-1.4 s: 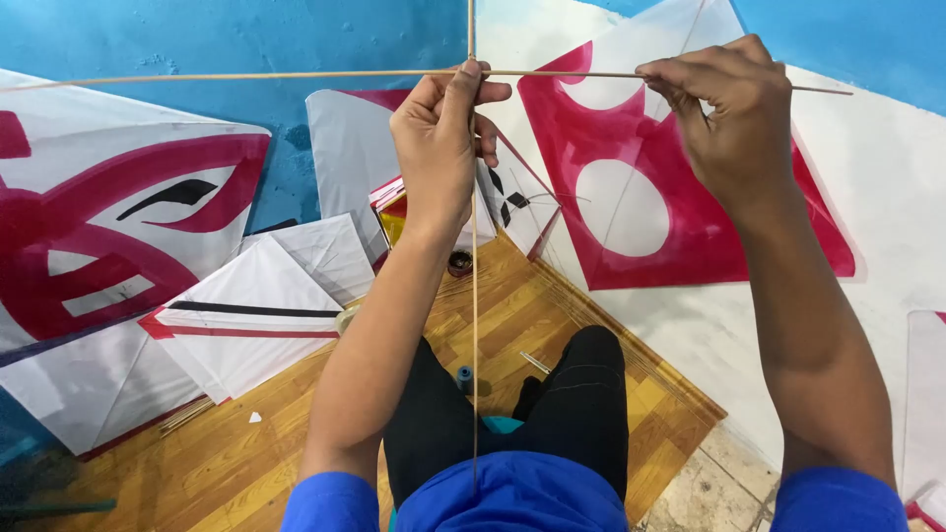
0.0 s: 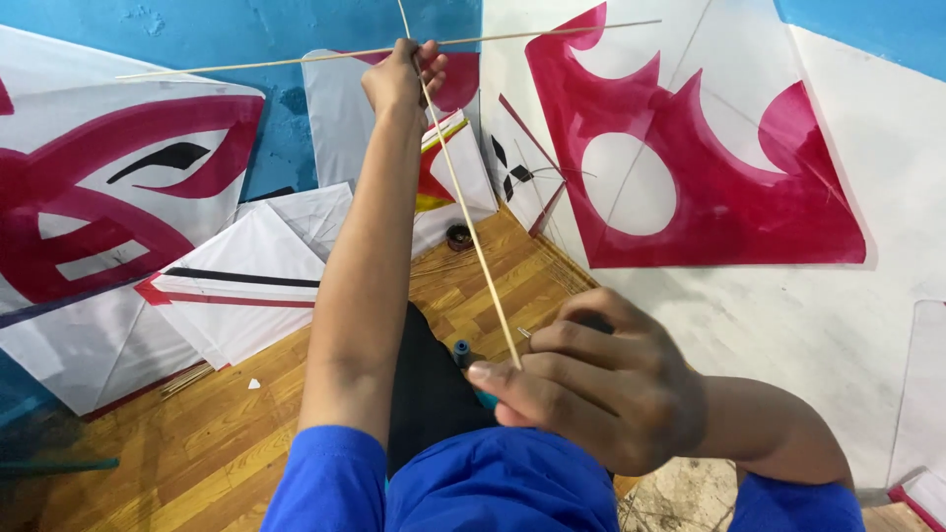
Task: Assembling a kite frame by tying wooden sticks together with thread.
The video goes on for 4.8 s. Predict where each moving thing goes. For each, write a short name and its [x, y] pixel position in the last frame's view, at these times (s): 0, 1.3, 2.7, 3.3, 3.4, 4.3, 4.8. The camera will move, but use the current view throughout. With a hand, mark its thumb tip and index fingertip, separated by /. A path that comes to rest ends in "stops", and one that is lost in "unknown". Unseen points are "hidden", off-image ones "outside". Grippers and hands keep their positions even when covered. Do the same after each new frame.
crossed wooden stick kite frame: [414, 49] [399, 109] [409, 156] [395, 152] [427, 147] [399, 150] [402, 151]
left hand: [407, 45]/[422, 44] [399, 111]/[411, 104] [274, 176]/[262, 140] [227, 173]/[223, 153] [211, 178]/[203, 159] [135, 221]/[119, 194] [141, 236]/[119, 198]
right hand: [492, 405]/[483, 372] [525, 130]/[524, 70] [487, 163]/[455, 147] [551, 143]/[542, 126] [572, 139]/[565, 125] [601, 155]/[593, 148] [604, 163]/[595, 144]

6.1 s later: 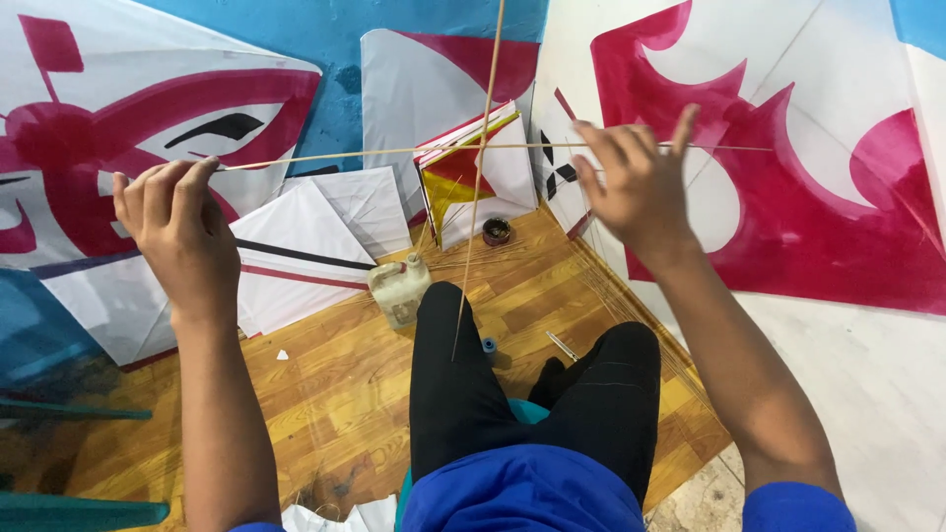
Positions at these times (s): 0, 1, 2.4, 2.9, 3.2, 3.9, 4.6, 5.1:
crossed wooden stick kite frame: [482, 146] [502, 155] [524, 152] [517, 140] [478, 79] [466, 93] [477, 102] [451, 96]
left hand: [201, 181]/[215, 157] [497, 173]/[499, 161] [516, 153]/[521, 162] [515, 135]/[520, 151] [473, 75]/[479, 85] [461, 88]/[470, 95] [467, 97]/[477, 105] [448, 88]/[454, 95]
right hand: [574, 151]/[581, 119] [531, 163]/[518, 153] [560, 158]/[540, 145] [549, 156]/[548, 126] [543, 249]/[517, 219] [492, 381]/[483, 356] [491, 350]/[483, 327] [484, 401]/[468, 378]

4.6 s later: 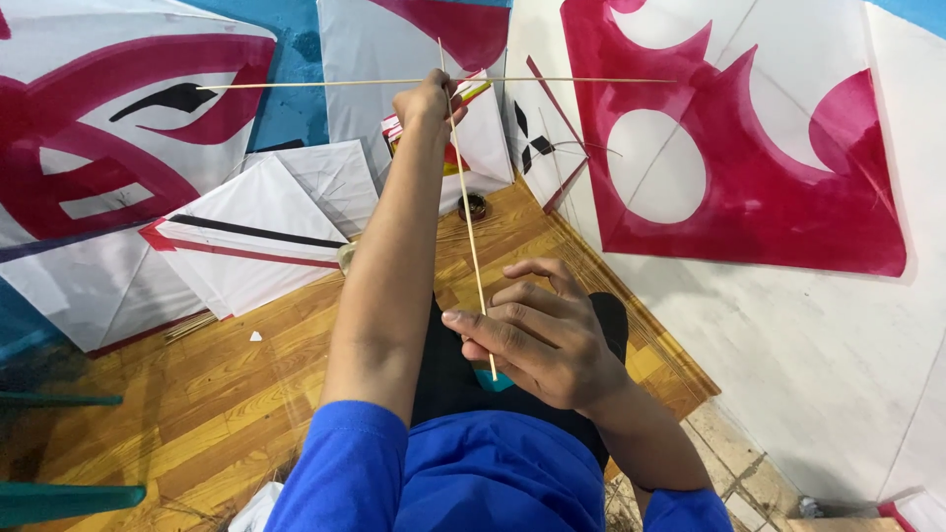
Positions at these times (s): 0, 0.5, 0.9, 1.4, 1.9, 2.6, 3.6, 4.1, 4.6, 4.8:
crossed wooden stick kite frame: [445, 80] [423, 75] [419, 34] [497, 208] [496, 215] [500, 208] [408, 5] [420, 37] [417, 39] [432, 83]
left hand: [440, 76]/[450, 84] [420, 66]/[426, 73] [416, 36]/[430, 48] [500, 203]/[503, 213] [494, 218]/[497, 216] [498, 209]/[498, 205] outside/[416, 9] [411, 35]/[425, 39] [417, 36]/[421, 44] [432, 85]/[435, 102]
right hand: [461, 337]/[450, 315] [458, 389]/[440, 366] [531, 266]/[535, 212] [528, 222]/[519, 212] [530, 223]/[512, 218] [534, 213]/[519, 214] [550, 339]/[549, 331] [549, 338]/[547, 332] [551, 340]/[547, 335] [551, 333]/[549, 313]

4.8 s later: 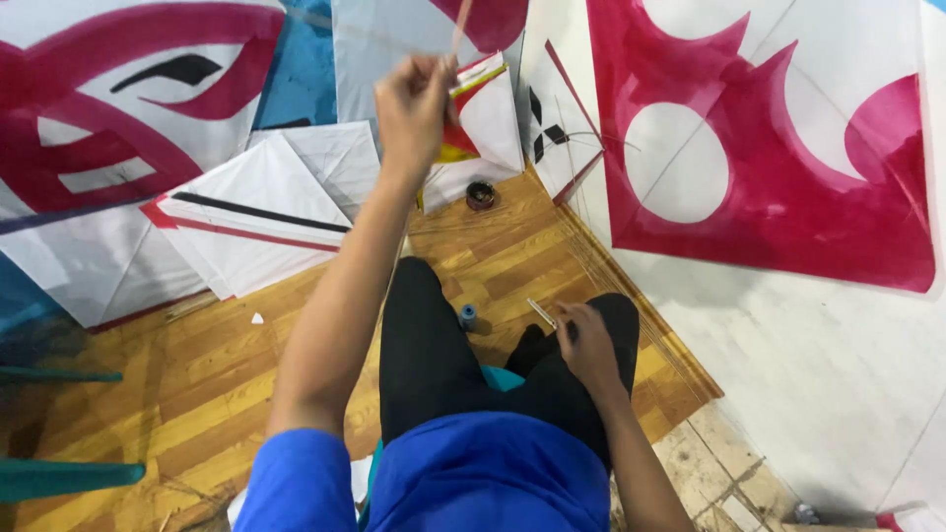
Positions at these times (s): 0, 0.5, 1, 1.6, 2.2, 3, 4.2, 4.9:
crossed wooden stick kite frame: [451, 62] [530, 228] [529, 223] [526, 220] [524, 221] [523, 221] [473, 16] [446, 44]
left hand: [450, 64]/[453, 82] [538, 229]/[532, 235] [527, 228]/[526, 235] [523, 224]/[524, 228] [522, 222]/[522, 230] [523, 221]/[521, 230] outside/[474, 3] [431, 36]/[441, 44]
right hand: [559, 327]/[558, 307] [553, 242]/[547, 232] [559, 240]/[546, 234] [554, 234]/[542, 230] [552, 235]/[537, 230] [553, 235]/[535, 226] [467, 323]/[460, 313] [474, 366]/[476, 345]

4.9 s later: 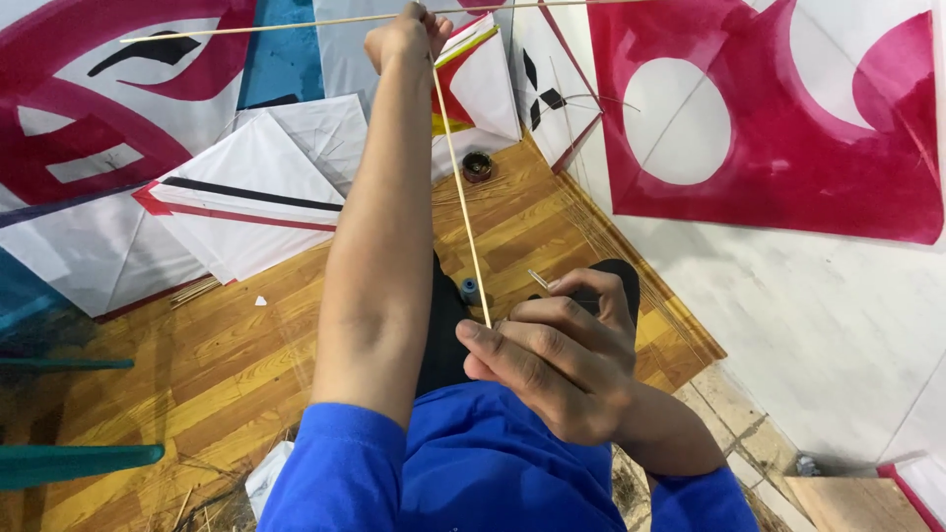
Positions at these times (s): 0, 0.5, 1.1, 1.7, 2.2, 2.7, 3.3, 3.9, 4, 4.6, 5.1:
crossed wooden stick kite frame: [424, 15] [402, 16] [341, 107] [412, 168] [382, 172] [303, 194] [436, 213] [482, 230] [483, 231] [493, 230] [497, 225]
thin piece of thread: hidden hidden [590, 299] [573, 290] [597, 259] [607, 239] [521, 248] [485, 232] [485, 233] [493, 231] [498, 227]
left hand: [413, 8]/[424, 17] outside/[395, 1] [345, 67]/[351, 72] [413, 170]/[410, 179] [378, 169]/[377, 181] [299, 187]/[303, 198] [438, 215]/[431, 221] [475, 237]/[474, 246] [476, 236]/[477, 246] [482, 239]/[489, 242] [485, 233]/[497, 230]
right hand: [464, 353]/[464, 332] [458, 393]/[457, 359] [613, 296]/[610, 286] [563, 303]/[567, 307] [605, 264]/[602, 262] [609, 237]/[611, 233] [533, 243]/[533, 244] [496, 235]/[489, 232] [497, 235]/[491, 230] [515, 239]/[500, 223] [522, 230]/[512, 223]

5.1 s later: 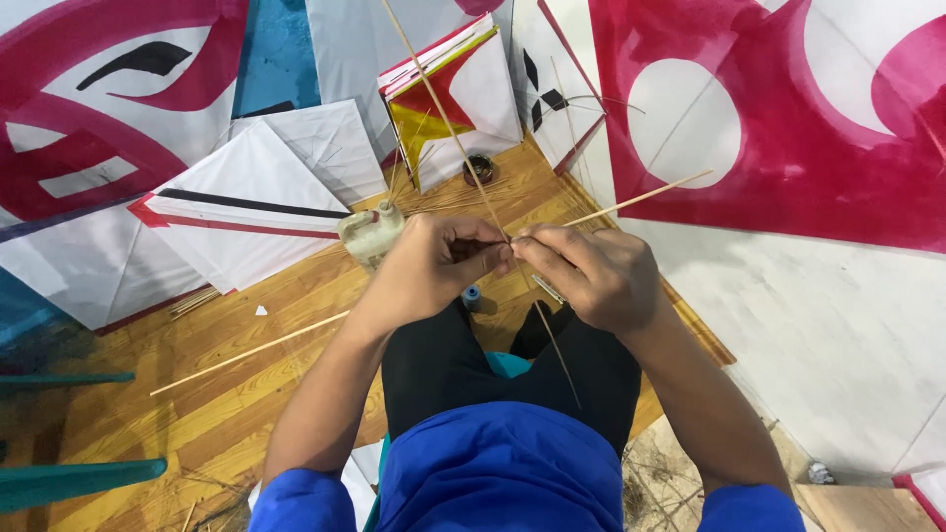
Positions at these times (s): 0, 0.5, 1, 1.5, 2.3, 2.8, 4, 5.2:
crossed wooden stick kite frame: [510, 244] [487, 220] [464, 130] [420, 115] [428, 140] [510, 256] [427, 160] [511, 320]
thin piece of thread: [511, 247] [510, 221] [468, 167] [468, 198] [511, 188] [606, 145] [476, 235] [536, 203]
left hand: [498, 252]/[510, 249] [480, 231]/[485, 226] [455, 144]/[454, 148] [415, 127]/[416, 131] [424, 153]/[423, 147] [504, 271]/[505, 265] [422, 159]/[421, 153] [509, 324]/[509, 305]
right hand: [536, 249]/[525, 241] [535, 242]/[536, 222] [448, 287]/[476, 229] [525, 277]/[504, 272] [613, 232]/[598, 232] [712, 33]/[706, 35] [525, 299]/[515, 296] [574, 82]/[567, 89]

